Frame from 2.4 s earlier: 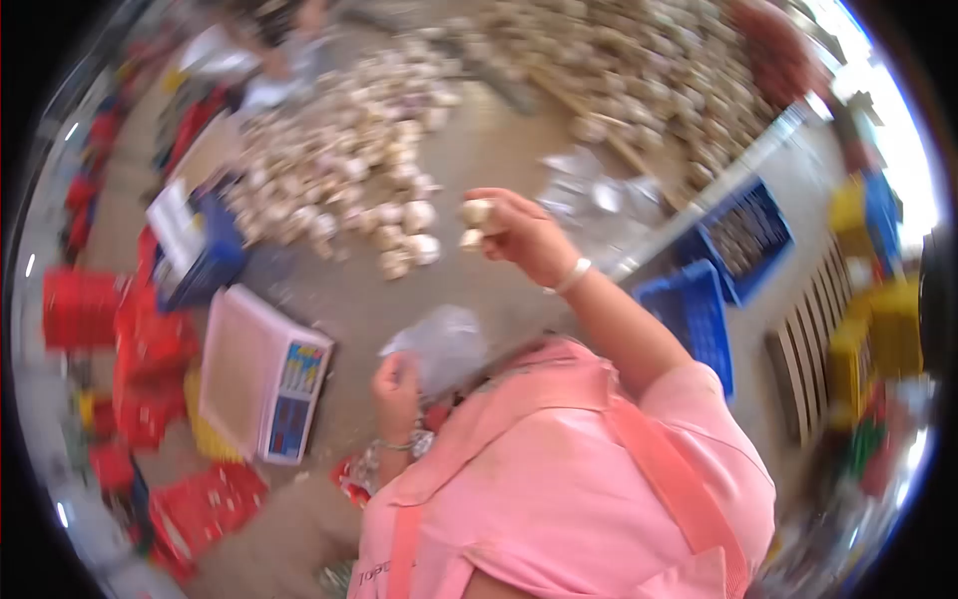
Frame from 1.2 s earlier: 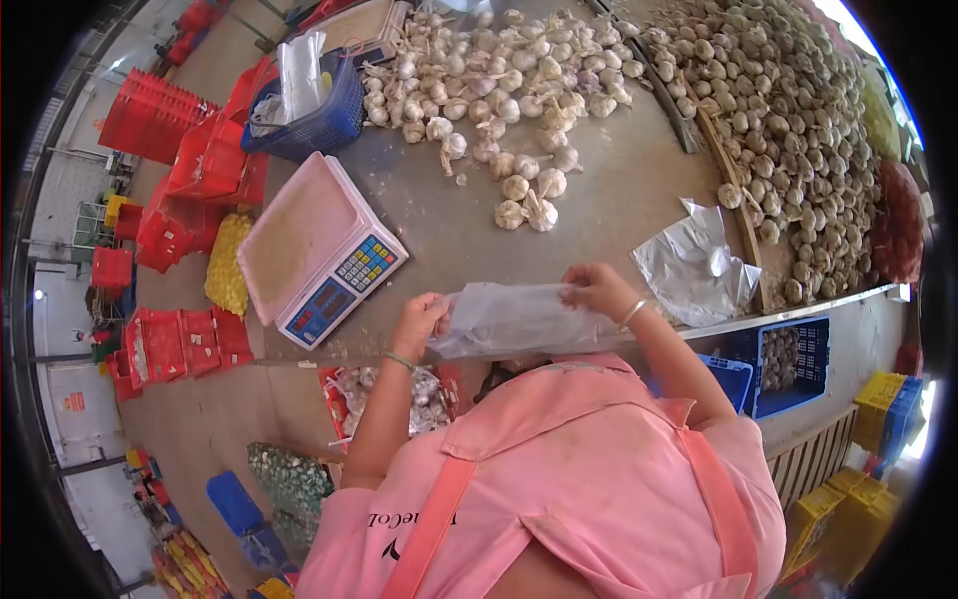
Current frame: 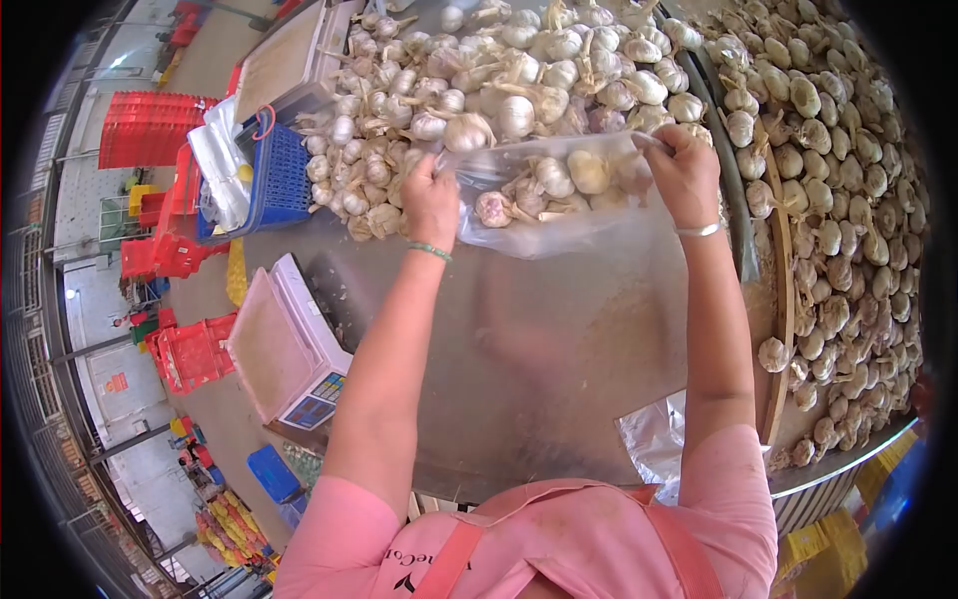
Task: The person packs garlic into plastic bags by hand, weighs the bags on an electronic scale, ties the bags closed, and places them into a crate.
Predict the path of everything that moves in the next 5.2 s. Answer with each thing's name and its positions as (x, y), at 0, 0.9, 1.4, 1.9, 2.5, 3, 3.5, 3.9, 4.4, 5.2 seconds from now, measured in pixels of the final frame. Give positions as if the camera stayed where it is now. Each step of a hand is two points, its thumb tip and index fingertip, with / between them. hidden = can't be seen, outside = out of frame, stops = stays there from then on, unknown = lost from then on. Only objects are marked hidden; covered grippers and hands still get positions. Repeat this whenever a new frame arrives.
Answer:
clear plastic garlic bag: (551, 192) (525, 450) (470, 491) (430, 493) (216, 436) (212, 416) (218, 415) (221, 411) (294, 533) (453, 495)
garlic bulb: hidden (628, 184) (485, 509) hidden hidden hidden hidden hidden hidden hidden
left hand: (449, 170)/(454, 165) (402, 431)/(410, 428) (389, 496)/(392, 468) (308, 514)/(312, 503) (183, 468)/(179, 456) (205, 418)/(194, 404) (210, 417)/(201, 404) (198, 434)/(201, 432) (239, 497)/(231, 491) (379, 467)/(383, 478)
right hand: (641, 143)/(652, 156) (621, 210)/(633, 163) (499, 537)/(467, 496) (525, 466)/(512, 428) (253, 408)/(236, 386) (208, 416)/(190, 408) (209, 396)/(188, 397) (244, 366)/(239, 361) (314, 539)/(331, 511) (518, 502)/(505, 491)

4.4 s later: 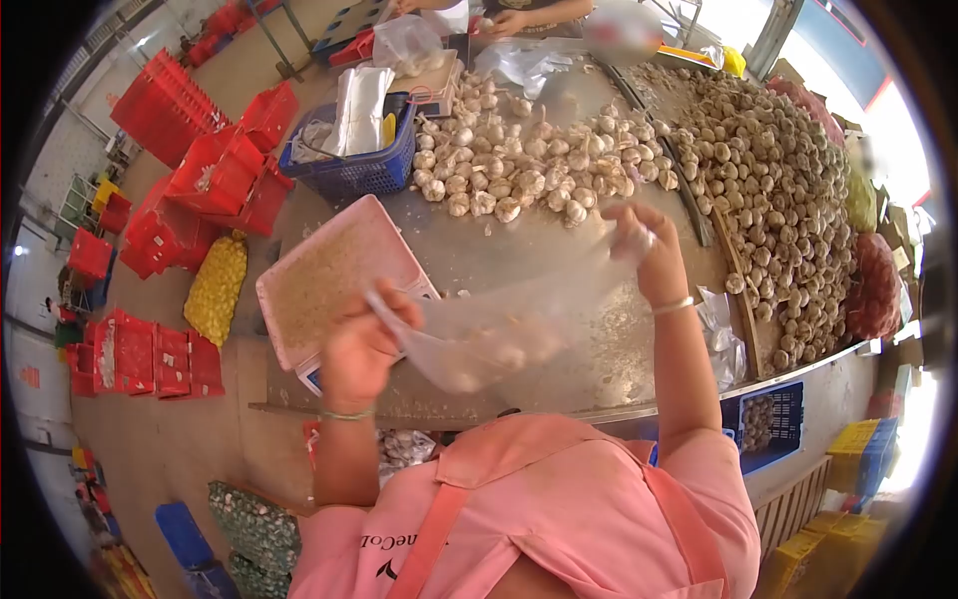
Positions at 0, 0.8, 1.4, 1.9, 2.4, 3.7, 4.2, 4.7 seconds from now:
clear plastic garlic bag: (494, 332) (593, 348) (576, 357) (579, 366) (607, 349) (507, 464) (366, 505) hidden
left hand: (376, 315)/(387, 287) (516, 339)/(520, 350) (519, 388)/(512, 400) (514, 373)/(512, 388) (556, 324)/(574, 319) (434, 454)/(401, 421) (350, 497)/(339, 484) (434, 428)/(435, 430)
right hand: (619, 215)/(609, 219) (641, 343)/(636, 324) (627, 314)/(619, 305) (635, 330)/(626, 317) (587, 387)/(586, 322) (472, 440)/(454, 417) (378, 536)/(343, 524) (571, 388)/(573, 368)

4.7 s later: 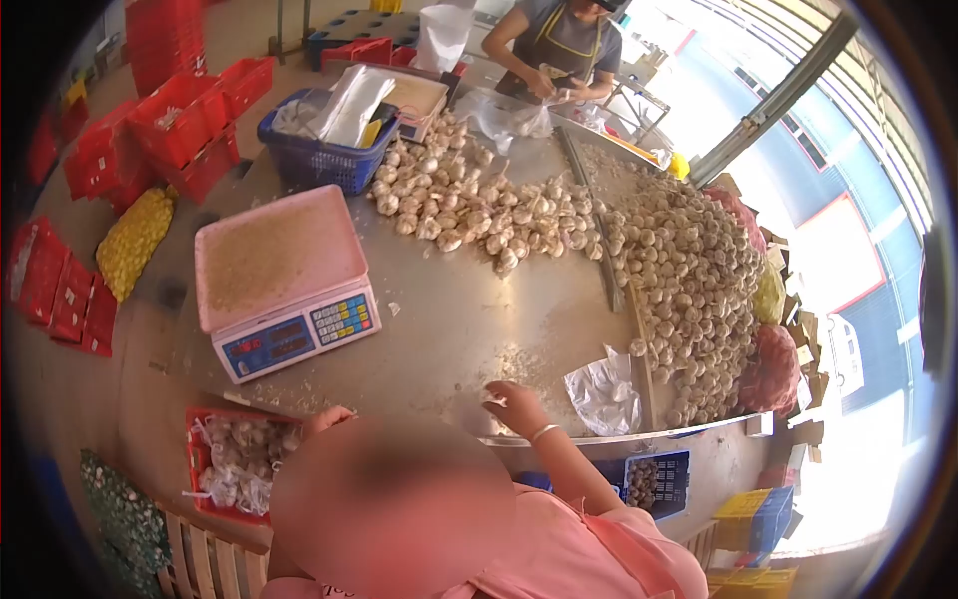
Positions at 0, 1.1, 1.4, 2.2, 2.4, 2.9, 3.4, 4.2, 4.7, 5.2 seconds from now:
clear plastic garlic bag: (603, 394) (694, 407) (716, 381) (506, 390) (490, 393) (537, 386) (547, 377) (539, 345) (569, 373) (529, 371)
left hand: (354, 421)/(353, 425) (606, 404)/(623, 381) (649, 377)/(639, 372) (496, 350)/(509, 359) (468, 345)/(482, 347) (526, 348)/(540, 357) (412, 213)/(392, 212) (495, 228)/(490, 229) (572, 327)/(560, 309) (484, 368)/(486, 345)
right hand: (488, 406)/(491, 389) (716, 402)/(713, 398) (714, 371)/(716, 368) (545, 374)/(538, 370) (640, 357)/(630, 345) (576, 366)/(573, 367) (582, 373)/(581, 374) (574, 336)/(572, 335) (579, 365)/(583, 359) (581, 371)/(581, 366)

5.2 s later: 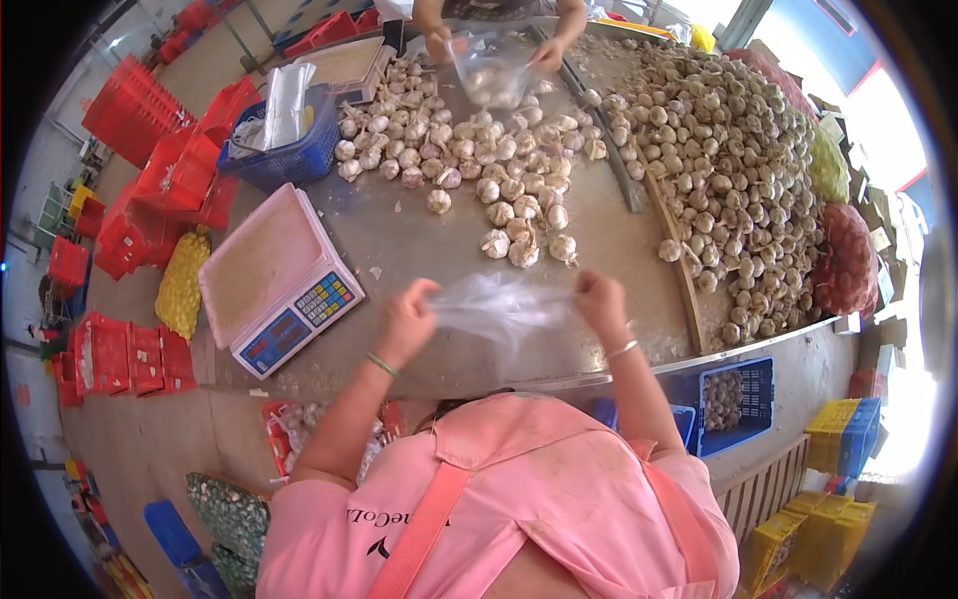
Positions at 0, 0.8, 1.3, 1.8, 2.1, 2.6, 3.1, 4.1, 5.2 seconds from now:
clear plastic garlic bag: (501, 311) (500, 342) (525, 238) (535, 161) (506, 250) (260, 244) (204, 287) (187, 307) (181, 296)
garlic bulb: hidden hidden hidden hidden hidden hidden hidden (269, 247) (392, 253)
left hand: (438, 321)/(437, 294) (445, 328)/(449, 329) (467, 202)/(461, 209) (447, 172)/(449, 169) (417, 270)/(423, 267) (183, 246)/(186, 248) (167, 306)/(169, 298) (169, 319)/(169, 307) (157, 313)/(157, 299)
right hand: (569, 300)/(567, 294) (576, 334)/(573, 332) (577, 198)/(583, 204) (612, 175)/(622, 186) (573, 234)/(580, 244) (351, 144)/(358, 161) (242, 220)/(252, 222) (240, 284)/(240, 265) (274, 229)/(274, 211)

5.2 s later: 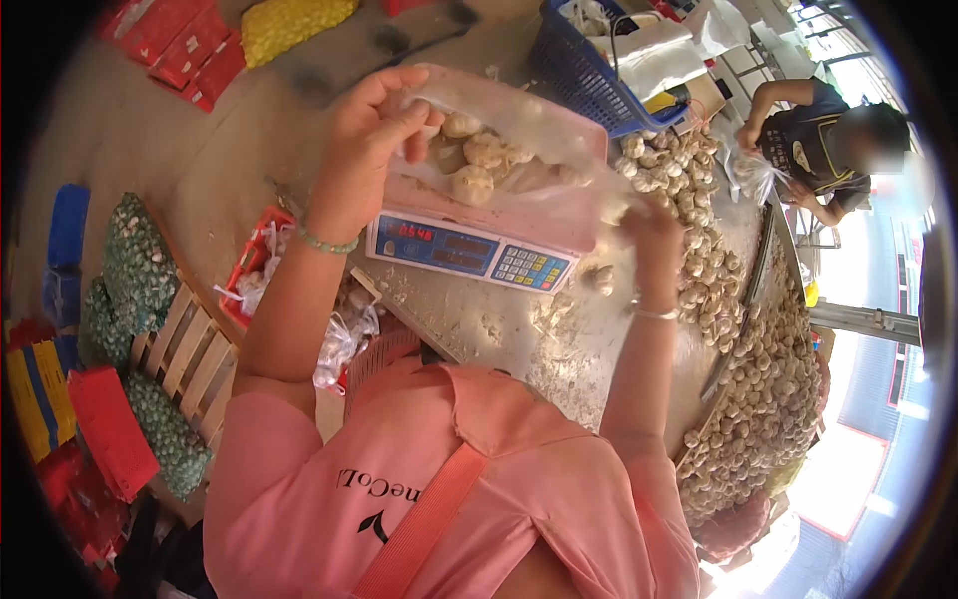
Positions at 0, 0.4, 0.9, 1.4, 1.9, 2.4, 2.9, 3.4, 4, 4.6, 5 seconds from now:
clear plastic garlic bag: (501, 150) (640, 372) (634, 429) (621, 434) (621, 446) (636, 448) (648, 449) (639, 431) (601, 393) (606, 450) (599, 453)
long-stemmed garlic bulb: hidden hidden (634, 424) (573, 403) (631, 420) (666, 400) hidden hidden hidden hidden hidden
left hand: (420, 106)/(428, 75) (592, 329)/(631, 272) (592, 436)/(610, 408) (589, 431)/(608, 402) (597, 430)/(614, 401) (600, 427)/(625, 398) (626, 433)/(621, 427) (637, 410)/(637, 412) (565, 373)/(554, 383) (632, 390)/(631, 389) (630, 412)/(624, 413)
right hand: (633, 221)/(640, 197) (756, 375)/(775, 334) (675, 443)/(694, 430) (571, 419)/(578, 397) (625, 446)/(641, 414) (666, 445)/(665, 443) (678, 455)/(694, 419) (651, 434)/(668, 418) (652, 394)/(654, 374) (632, 451)/(656, 408) (627, 422)/(627, 411)

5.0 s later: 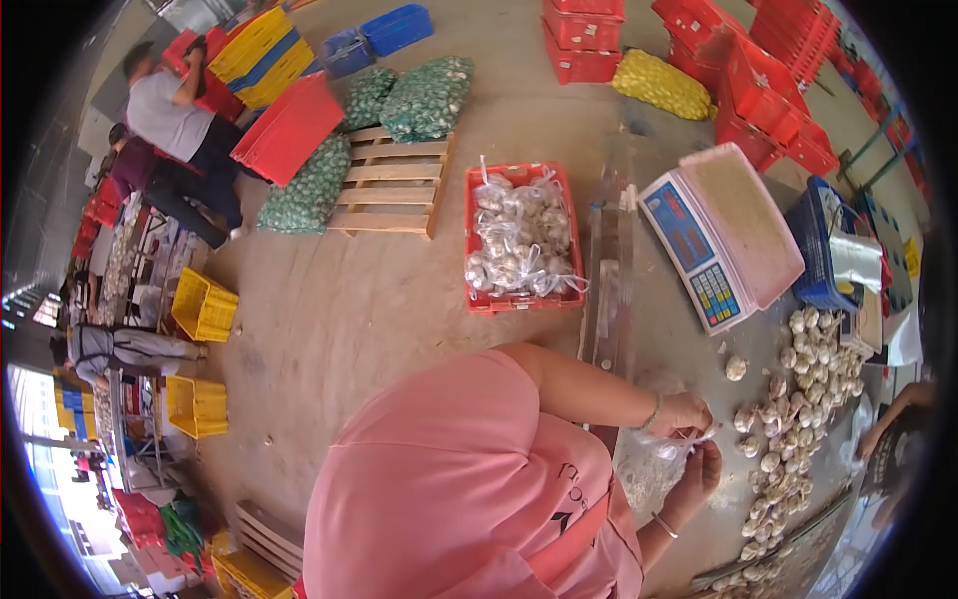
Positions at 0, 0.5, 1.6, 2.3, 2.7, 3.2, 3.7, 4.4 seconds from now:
clear plastic garlic bag: (653, 464) (646, 459) (664, 412) (439, 210) (395, 165) (409, 118) (480, 97) (473, 68)
left hand: (719, 427)/(711, 429) (715, 435)/(705, 429) (556, 337)/(556, 332) (365, 212)/(371, 197) (389, 164)/(393, 163) (403, 114)/(402, 114) (472, 89)/(474, 91) (466, 60)/(467, 57)
right hand: (699, 453)/(706, 442) (677, 443)/(692, 431) (667, 426)/(672, 428) (463, 217)/(460, 222) (397, 158)/(398, 167) (502, 193)/(502, 198) (468, 222)/(468, 224) (530, 250)/(539, 272)

